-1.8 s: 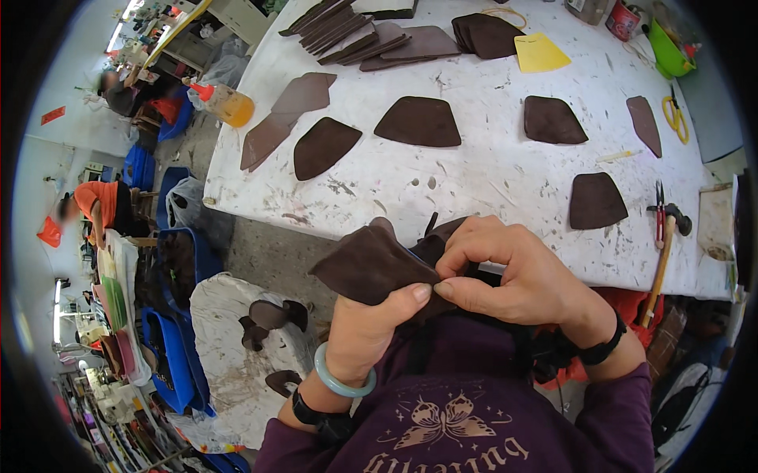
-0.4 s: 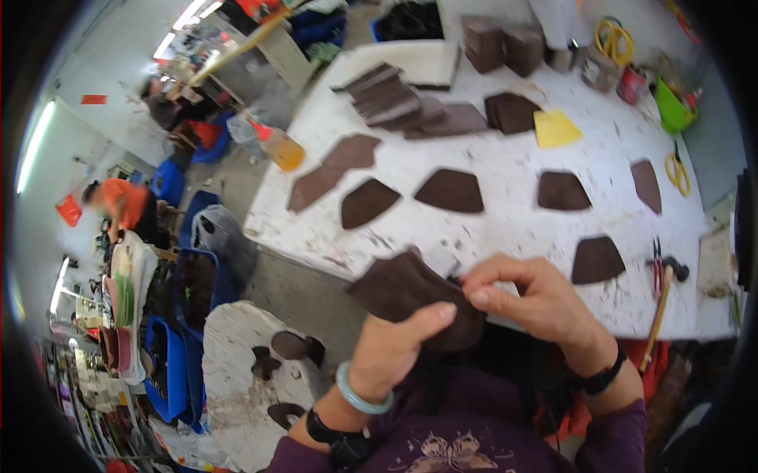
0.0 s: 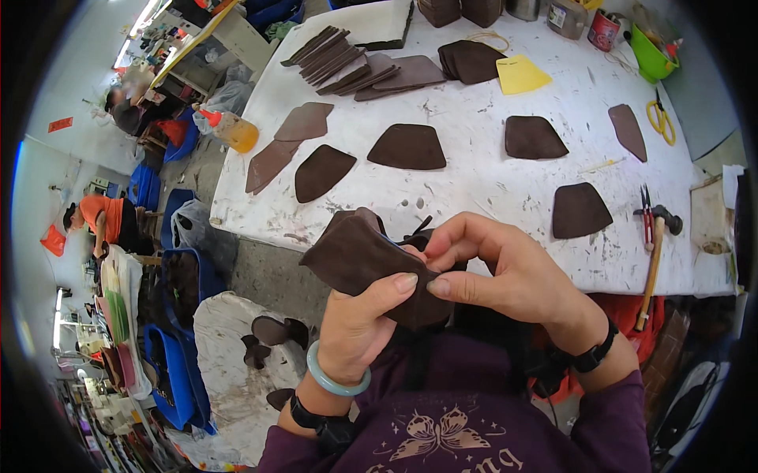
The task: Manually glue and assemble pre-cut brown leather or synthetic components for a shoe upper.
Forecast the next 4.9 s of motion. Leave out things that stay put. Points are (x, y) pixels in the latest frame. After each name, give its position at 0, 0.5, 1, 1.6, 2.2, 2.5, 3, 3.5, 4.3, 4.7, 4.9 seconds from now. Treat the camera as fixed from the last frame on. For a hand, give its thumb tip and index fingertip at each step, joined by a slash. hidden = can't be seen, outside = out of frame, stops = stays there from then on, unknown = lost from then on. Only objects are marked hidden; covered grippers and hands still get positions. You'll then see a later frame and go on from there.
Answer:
brown leather shoe upper with pull loop: (373, 260) (379, 259) (381, 257) (389, 256) (383, 249) (385, 242) (380, 243) (373, 239) (388, 248) (366, 230) (371, 235)
left hand: (405, 281)/(403, 243) (420, 291)/(413, 249) (415, 286)/(408, 248) (423, 286)/(423, 251) (419, 285)/(412, 247) (413, 290)/(408, 251) (419, 289)/(423, 261) (406, 277)/(414, 250) (425, 295)/(425, 264) (401, 271)/(404, 241) (403, 273)/(408, 243)
right hand: (437, 282)/(432, 261) (441, 279)/(439, 277) (446, 280)/(440, 275) (440, 260)/(444, 268) (434, 274)/(446, 266) (430, 264)/(443, 255) (428, 271)/(433, 236) (424, 282)/(419, 223) (418, 279)/(414, 238) (413, 241)/(405, 214) (427, 246)/(419, 221)

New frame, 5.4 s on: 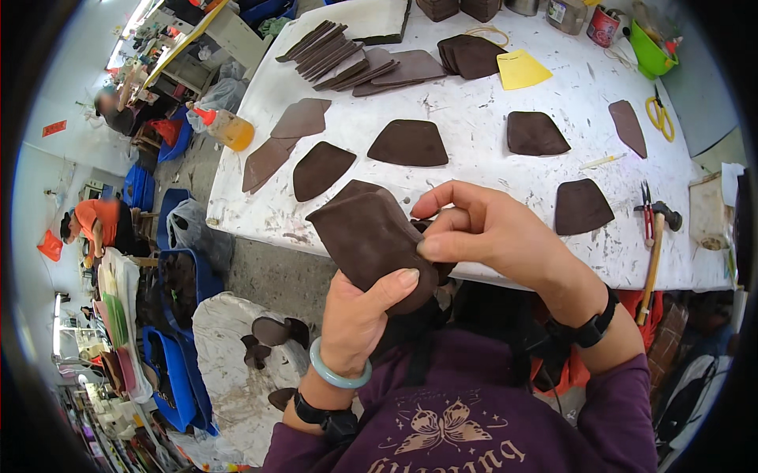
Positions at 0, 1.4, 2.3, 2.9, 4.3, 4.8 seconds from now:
brown leather shoe upper with pull loop: (373, 239) (415, 265) (393, 208) (421, 219) (403, 221) (408, 228)
left hand: (409, 274)/(409, 239) (403, 282)/(419, 245) (322, 228)/(353, 186) (342, 235)/(372, 201) (355, 238)/(388, 202) (356, 230)/(378, 207)
right hand: (430, 250)/(421, 220) (458, 256)/(449, 245) (441, 296)/(423, 241) (456, 230)/(436, 194) (466, 199)/(431, 181) (462, 222)/(439, 194)

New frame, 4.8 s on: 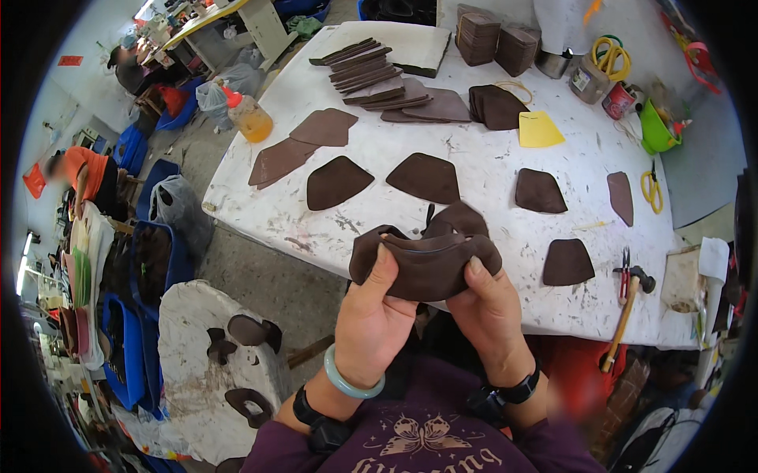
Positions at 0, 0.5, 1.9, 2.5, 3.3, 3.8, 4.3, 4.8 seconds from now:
brown leather shoe upper with pull loop: (426, 259) (441, 258) (436, 296) (441, 295) (442, 318) (430, 322) stops
left hand: (379, 252)/(402, 234) (368, 268)/(407, 249) (416, 296)/(419, 286) (410, 310)/(416, 299) (409, 321)/(420, 314) (405, 311)/(411, 305) (407, 309)/(413, 302) (415, 310)/(416, 298)
right hand: (475, 262)/(457, 233) (477, 258)/(466, 230) (471, 300)/(447, 288) (476, 284)/(481, 280) (431, 299)/(429, 299) (447, 308)/(444, 310) stops

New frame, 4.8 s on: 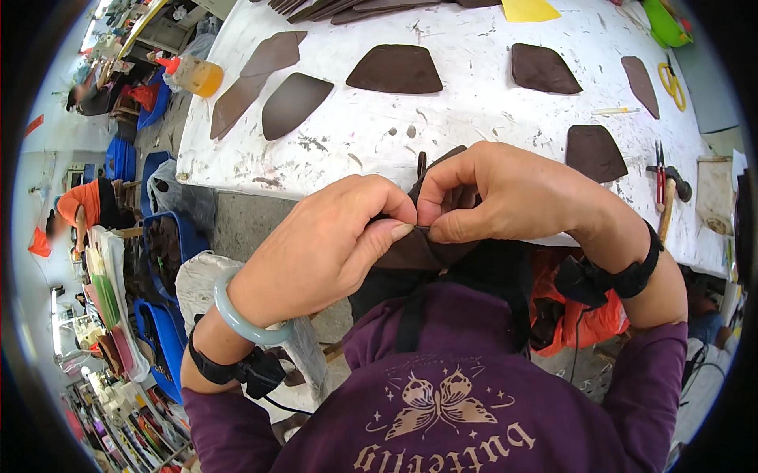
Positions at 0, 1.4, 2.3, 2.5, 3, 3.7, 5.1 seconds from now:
brown leather shoe upper with pull loop: (422, 246) (423, 249) (427, 248) (429, 246) (437, 205) (446, 209) (448, 226)
left hand: (398, 232)/(396, 216) (400, 242)/(395, 214) (407, 239)/(406, 226) (413, 241)/(412, 225) (407, 220)/(403, 206) (420, 233)/(418, 224) (401, 224)/(407, 220)
right hand: (442, 229)/(437, 225) (441, 226)/(438, 224) (439, 231)/(436, 228) (444, 233)/(438, 229) (474, 257)/(456, 193) (455, 228)/(437, 214) (471, 268)/(442, 213)

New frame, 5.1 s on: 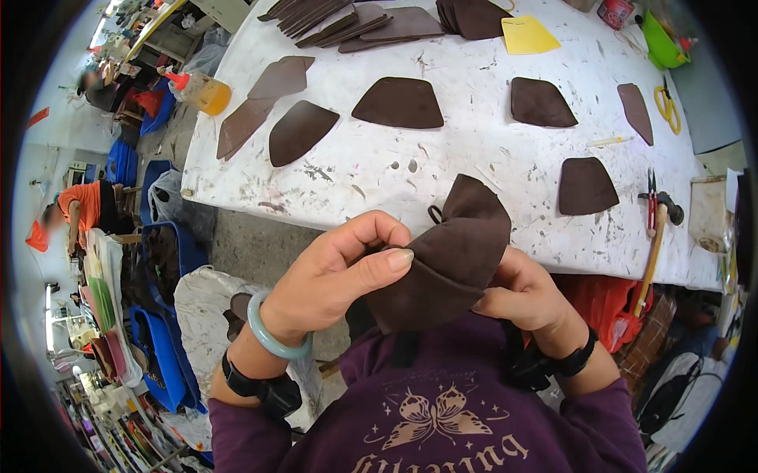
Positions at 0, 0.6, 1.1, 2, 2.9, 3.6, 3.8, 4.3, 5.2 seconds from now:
brown leather shoe upper with pull loop: (445, 260) (467, 241) (453, 231) (459, 220) (458, 213) (461, 225) (458, 225) (447, 230) (447, 242)
left hand: (403, 258)/(408, 254) (405, 275)/(418, 263) (399, 259)/(407, 248) (441, 239)/(443, 238) (436, 247)/(446, 232) (430, 254)/(437, 242) (429, 252)/(438, 244) (424, 251)/(425, 247) (426, 255)/(427, 250)
right hand: (466, 297)/(441, 247) (450, 292)/(435, 268) (488, 297)/(446, 218) (456, 249)/(453, 232) (459, 241)/(449, 222) (458, 247)/(446, 210) (454, 247)/(446, 208) (448, 249)/(439, 223) (457, 264)/(460, 211)

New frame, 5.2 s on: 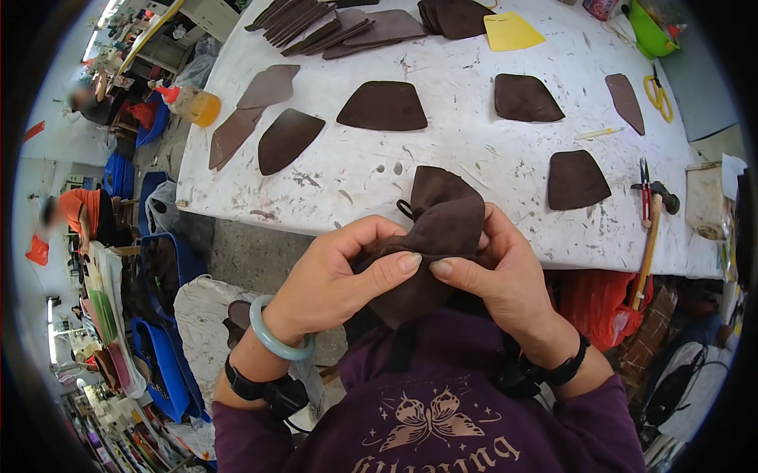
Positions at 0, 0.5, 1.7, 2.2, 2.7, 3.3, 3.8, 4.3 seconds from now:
brown leather shoe upper with pull loop: (431, 242) (433, 256) (362, 231) (363, 225) (360, 222) (363, 224) (379, 247) (386, 245)
left hand: (410, 257)/(412, 252) (417, 269)/(416, 220) (394, 262)/(392, 211) (406, 251)/(399, 215) (411, 247)/(407, 220) (428, 274)/(424, 229) (349, 253)/(368, 208) (361, 243)/(369, 202)
right hand: (442, 265)/(444, 211) (439, 280)/(442, 214) (433, 245)/(428, 207) (433, 240)/(430, 222) (439, 237)/(433, 229) (433, 255)/(430, 223) (465, 261)/(441, 219) (467, 269)/(452, 219)

